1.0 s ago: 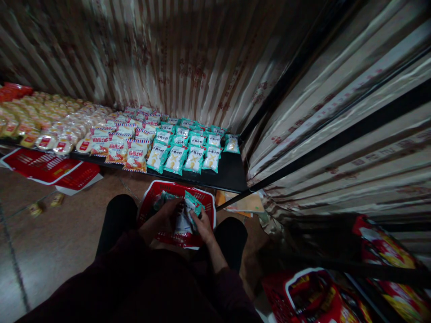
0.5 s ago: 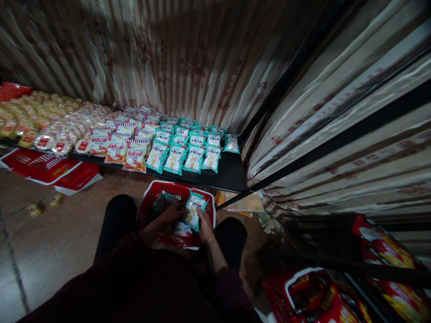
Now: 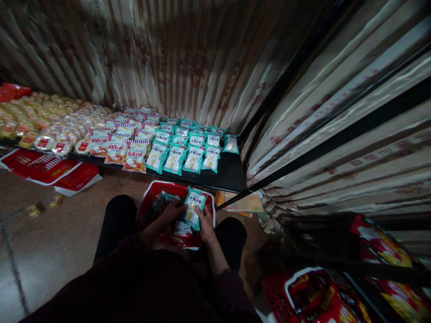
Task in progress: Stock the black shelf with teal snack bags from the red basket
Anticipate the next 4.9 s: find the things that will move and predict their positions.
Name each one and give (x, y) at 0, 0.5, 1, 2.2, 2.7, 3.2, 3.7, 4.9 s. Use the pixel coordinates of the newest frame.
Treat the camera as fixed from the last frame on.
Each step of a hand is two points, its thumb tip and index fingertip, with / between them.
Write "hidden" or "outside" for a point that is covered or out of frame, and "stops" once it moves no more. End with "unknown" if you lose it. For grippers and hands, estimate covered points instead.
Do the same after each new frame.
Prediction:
teal snack bag: (194, 208) (196, 205) (198, 201) (190, 200) (195, 201) (199, 200) (208, 193) (213, 178)
left hand: (189, 206)/(187, 208) (188, 205)/(187, 201) (194, 209)/(193, 201) (192, 202)/(192, 198) (196, 202)/(196, 198) (199, 203)/(199, 198) (201, 200)/(203, 192) (202, 191)/(206, 180)

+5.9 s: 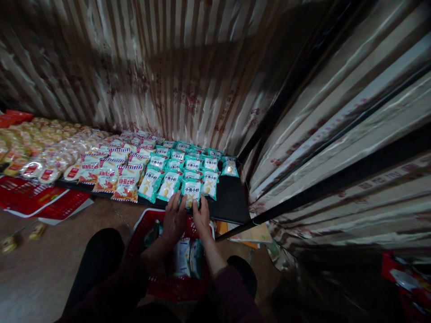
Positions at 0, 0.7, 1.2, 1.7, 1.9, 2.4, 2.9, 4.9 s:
teal snack bag: (191, 194) (191, 189) (188, 186) (189, 185) (189, 186) (189, 187) (189, 188) (187, 190)
left hand: (184, 211)/(186, 197) (184, 202)/(184, 188) (183, 200)/(182, 186) (183, 198)/(184, 185) (183, 199)/(183, 186) (184, 200)/(184, 186) (183, 204)/(181, 190) (169, 263)/(170, 260)
right hand: (195, 201)/(199, 193) (193, 195)/(199, 188) (191, 192)/(198, 182) (192, 191)/(198, 181) (190, 193)/(200, 183) (189, 197)/(198, 186) (190, 203)/(200, 192) unknown

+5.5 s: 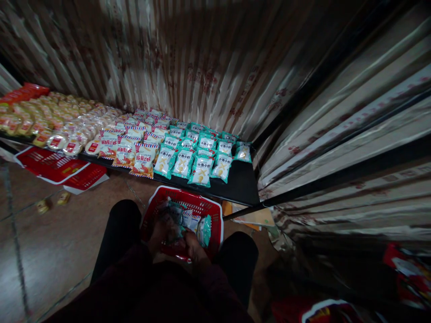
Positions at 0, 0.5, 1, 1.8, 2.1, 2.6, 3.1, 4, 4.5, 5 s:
teal snack bag: (178, 218) (182, 221) (189, 211) (194, 220) (204, 215) (210, 213) (210, 212) stops
right hand: (180, 231)/(180, 230) (191, 220)/(193, 219) (203, 215)/(204, 218) (199, 223)/(196, 213) (205, 216)/(204, 209) (211, 213)/(211, 208) (212, 212)/(211, 206) (213, 211)/(211, 205) (215, 212)/(214, 205) (218, 211)/(214, 204)

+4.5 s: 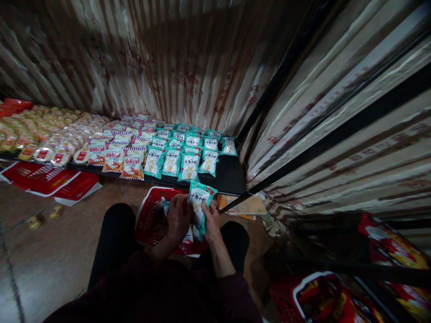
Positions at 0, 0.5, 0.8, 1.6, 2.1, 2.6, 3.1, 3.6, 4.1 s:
teal snack bag: (200, 202) (199, 201) (195, 199) (193, 200) (200, 200) (204, 200) (204, 197) (211, 196) (217, 198)
left hand: (187, 205)/(189, 198) (195, 209)/(194, 198) (201, 210)/(193, 195) (195, 206)/(194, 201) (200, 205)/(201, 199) (202, 203)/(202, 199) (204, 203)/(202, 195) (204, 205)/(207, 197) (205, 206)/(202, 196)
right hand: (203, 203)/(203, 198) (205, 202)/(202, 196) (208, 202)/(201, 195) (208, 205)/(204, 200) (210, 206)/(212, 198) (212, 205)/(215, 199) (215, 206)/(213, 201) (213, 208)/(217, 197) (219, 206)/(222, 196)

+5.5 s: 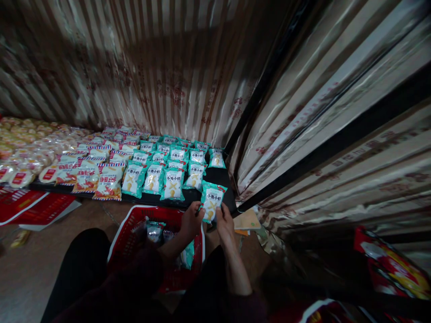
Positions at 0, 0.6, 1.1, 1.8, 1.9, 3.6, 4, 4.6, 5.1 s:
teal snack bag: (211, 202) (215, 196) (218, 192) (221, 181) (221, 179) (219, 165) stops
left hand: (204, 210)/(203, 205) (205, 202)/(204, 194) (208, 202)/(207, 191) (215, 193)/(212, 181) (215, 190)/(213, 179) (219, 174)/(215, 168) (218, 175)/(215, 167) (216, 173)/(212, 165) (216, 174)/(211, 165)
right hand: (218, 207)/(218, 202) (217, 205)/(225, 197) (222, 204)/(227, 194) (227, 192)/(230, 182) (228, 190)/(230, 180) (222, 169)/(226, 164) (222, 160)/(225, 161) stops

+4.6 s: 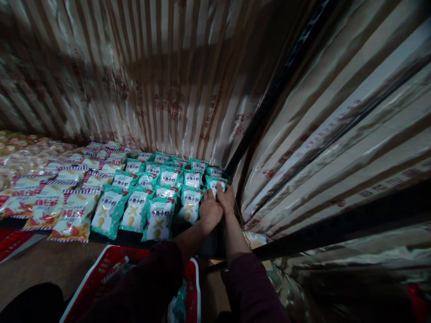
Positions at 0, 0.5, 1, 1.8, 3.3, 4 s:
left hand: (214, 202)/(210, 190) (214, 203)/(208, 190) (219, 207)/(216, 194) (119, 211)/(120, 192) (53, 199)/(43, 187) (41, 198)/(39, 189)
right hand: (219, 183)/(223, 184) (218, 183)/(224, 182) (222, 192)/(228, 187) (125, 195)/(124, 184) (72, 169)/(75, 164) (20, 178)/(28, 167)

